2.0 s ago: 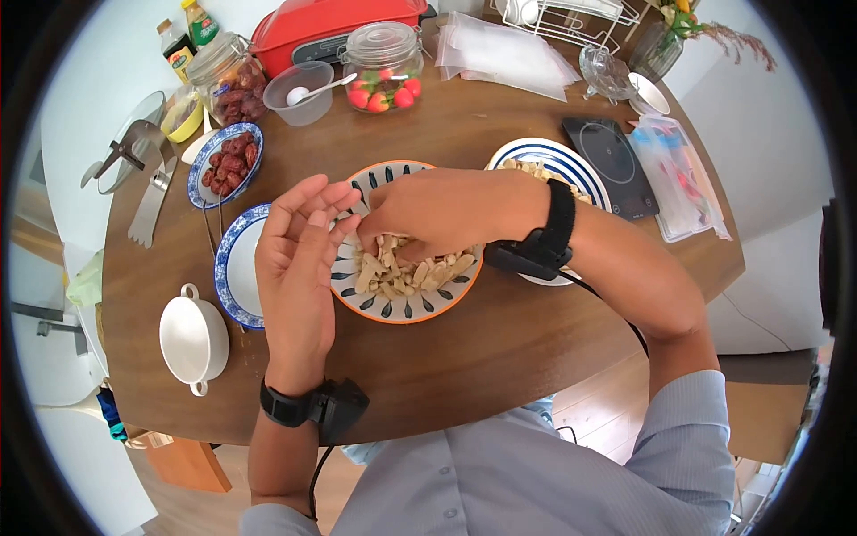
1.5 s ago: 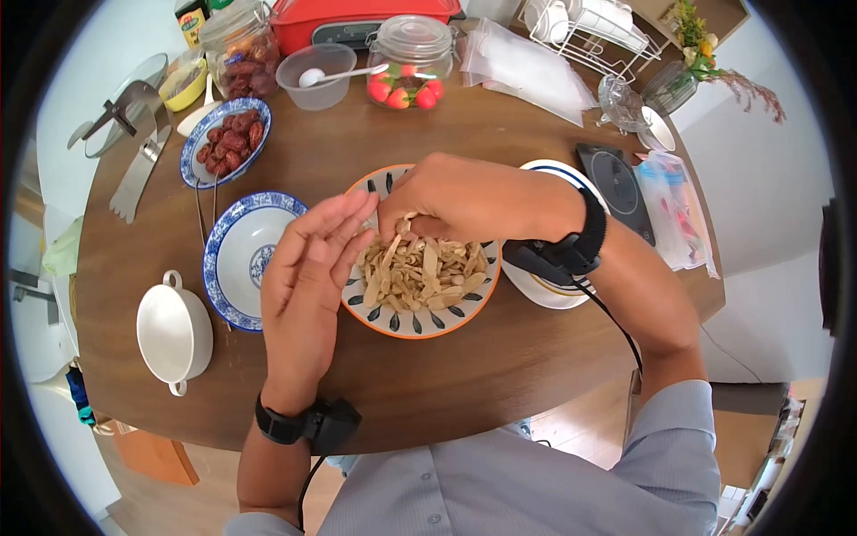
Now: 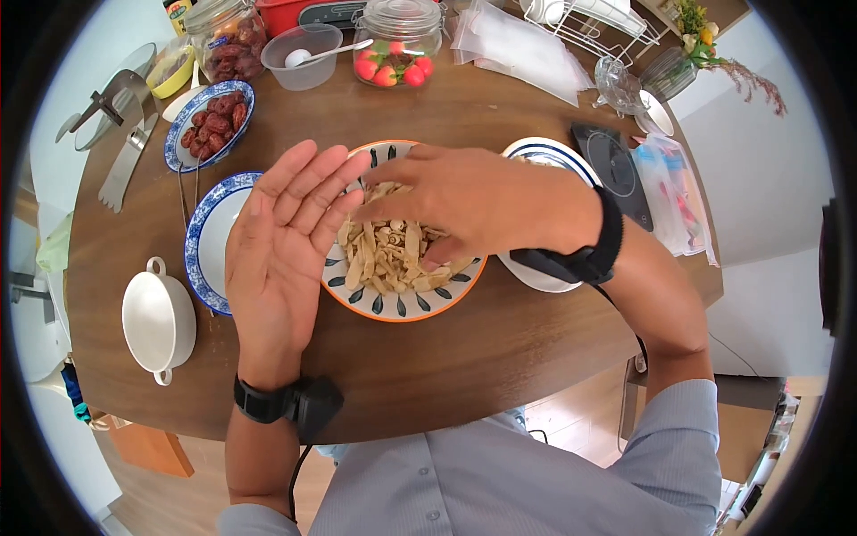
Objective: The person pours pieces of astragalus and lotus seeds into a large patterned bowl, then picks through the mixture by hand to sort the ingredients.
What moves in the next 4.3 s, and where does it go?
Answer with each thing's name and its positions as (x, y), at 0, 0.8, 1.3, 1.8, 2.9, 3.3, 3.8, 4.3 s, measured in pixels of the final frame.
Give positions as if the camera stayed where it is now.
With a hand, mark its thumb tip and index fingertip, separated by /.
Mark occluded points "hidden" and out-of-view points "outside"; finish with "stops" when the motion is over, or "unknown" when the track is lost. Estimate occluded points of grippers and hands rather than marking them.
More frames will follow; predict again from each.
handful of pale astragalus slices: hidden hidden (387, 191) (329, 206) (299, 198) (305, 198) (321, 204) (336, 210)
right hand: (419, 239)/(374, 206) (404, 235)/(383, 218) (407, 191)/(393, 177) (382, 175)/(359, 142) (390, 219)/(370, 217) (400, 186)/(385, 183) (396, 158)/(393, 161) (361, 182)/(348, 178)

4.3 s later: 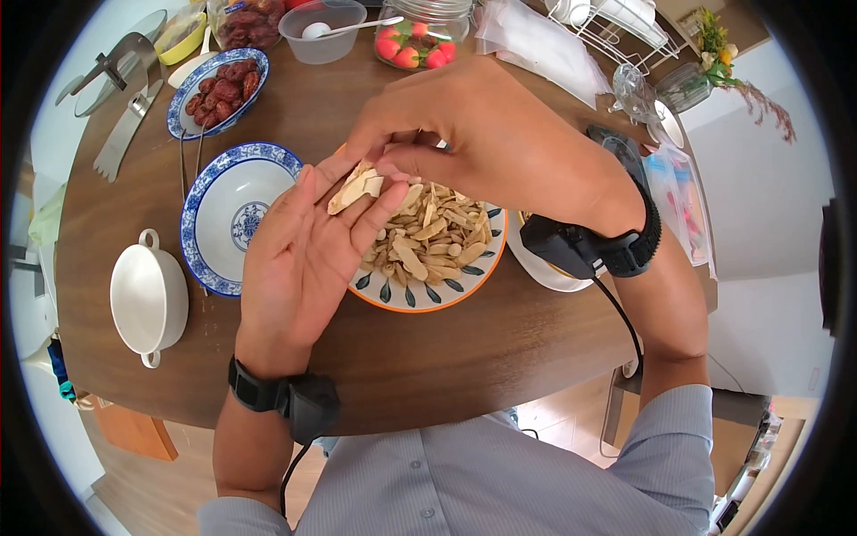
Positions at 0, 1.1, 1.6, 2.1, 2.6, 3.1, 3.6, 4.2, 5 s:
handful of pale astragalus slices: (355, 188) (333, 175) (331, 176) (338, 183) (360, 190) (362, 198) (336, 180) stops
left hand: (297, 161)/(363, 141) (304, 167)/(343, 124) (329, 187)/(344, 129) (304, 165)/(354, 133) (322, 170)/(380, 147) (312, 165)/(381, 153) (285, 158)/(352, 133) stops
right hand: (391, 159)/(375, 153) (415, 212)/(402, 205) (419, 191)/(409, 183) (435, 138)/(413, 127) (397, 162)/(376, 150) (393, 175)/(389, 162) (423, 260)/(384, 220) (409, 245)/(390, 223) (426, 167)/(411, 160)

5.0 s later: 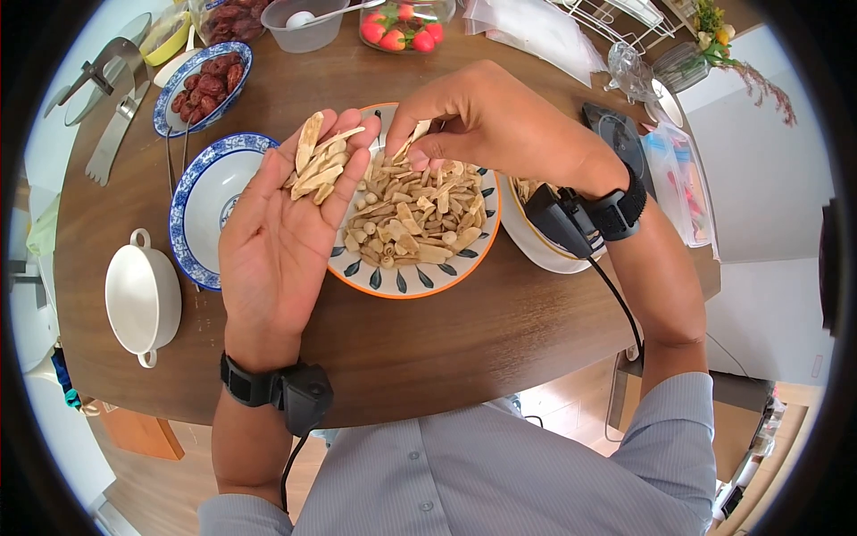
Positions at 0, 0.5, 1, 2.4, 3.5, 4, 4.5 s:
left hand: (268, 151)/(327, 114) (268, 148)/(345, 121) (273, 150)/(344, 120) (263, 149)/(334, 113) (262, 150)/(326, 111) stops
right hand: (411, 147)/(395, 141) (377, 141)/(365, 127) (418, 86)/(405, 73) (392, 228)/(370, 221) (410, 157)/(395, 147) (410, 156)/(399, 157) (403, 152)/(407, 161)

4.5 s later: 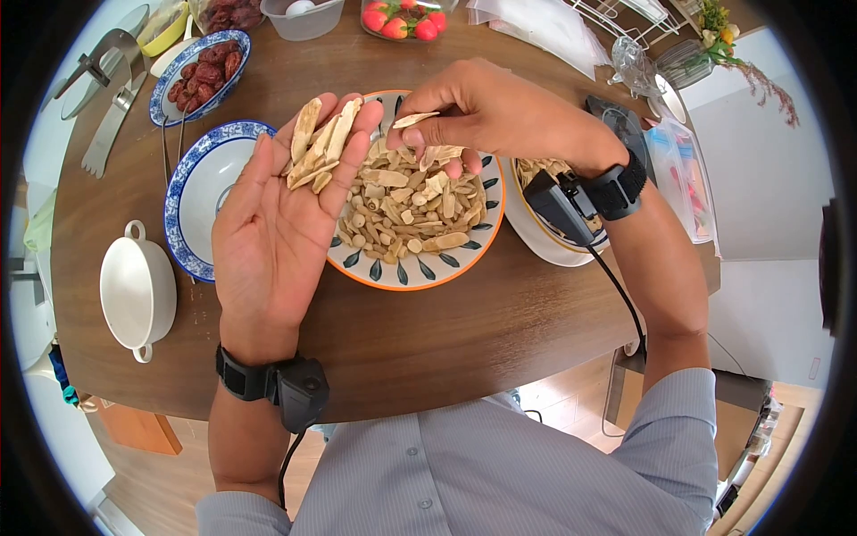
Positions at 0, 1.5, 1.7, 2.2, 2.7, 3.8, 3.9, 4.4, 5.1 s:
handful of pale astragalus slices: (320, 145) (342, 164) (339, 162) (324, 146) (316, 143) (315, 143) (324, 147) (366, 166) (360, 160)
left hand: (260, 138)/(328, 97) (275, 139)/(349, 107) (277, 140)/(348, 106) (267, 141)/(329, 102) (264, 139)/(319, 92) (257, 138)/(323, 98) unknown
right hand: (405, 139)/(409, 149) (372, 121)/(343, 110) (377, 118)/(355, 108) (403, 115)/(392, 100) (396, 218)/(377, 206) (400, 167)/(392, 164) (401, 162)/(392, 161) (404, 120)/(381, 117) (389, 113)/(345, 91)

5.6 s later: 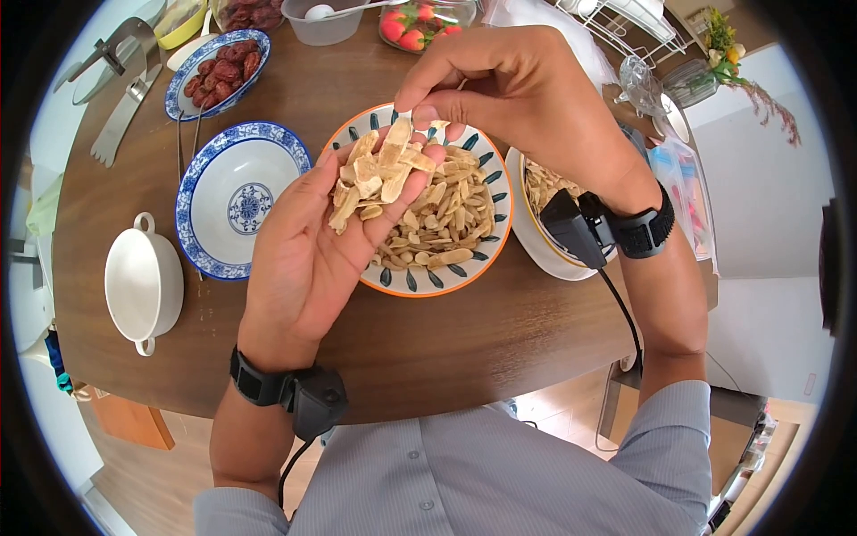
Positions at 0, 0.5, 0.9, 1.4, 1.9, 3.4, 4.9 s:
handful of pale astragalus slices: (378, 172) (376, 173) (405, 180) (564, 174) (595, 174) (603, 203) hidden
left hand: (325, 147)/(391, 127) (316, 145)/(387, 126) (360, 145)/(429, 141) (559, 137)/(579, 148) (602, 121)/(602, 142) (614, 112)/(613, 132) unknown
right hand: (428, 107)/(408, 106) (404, 95)/(388, 75) (610, 67)/(594, 60) (665, 130)/(654, 123) (663, 136)/(654, 126) (627, 171)/(626, 160) (588, 215)/(593, 208)

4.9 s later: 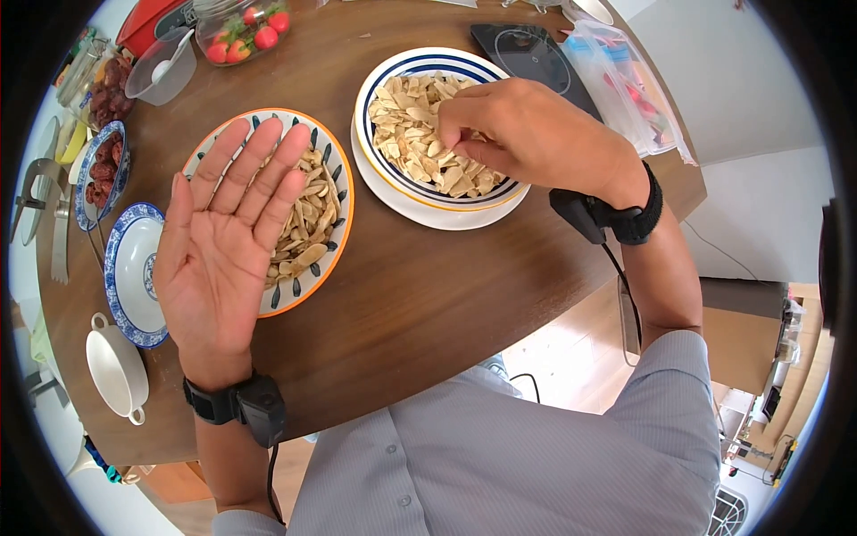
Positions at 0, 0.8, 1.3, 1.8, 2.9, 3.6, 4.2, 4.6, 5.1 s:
small bunch of astragalus slices: hidden hidden hidden hidden (193, 192) (169, 227) (181, 234) (176, 237) (194, 227)
right hand: (466, 145)/(467, 134) (299, 203)/(237, 165) (299, 235)/(234, 223) (284, 219)/(236, 223) (208, 195)/(186, 186) (176, 197)/(148, 203) (131, 208)/(111, 209) (128, 187)/(96, 212) (218, 176)/(194, 177)

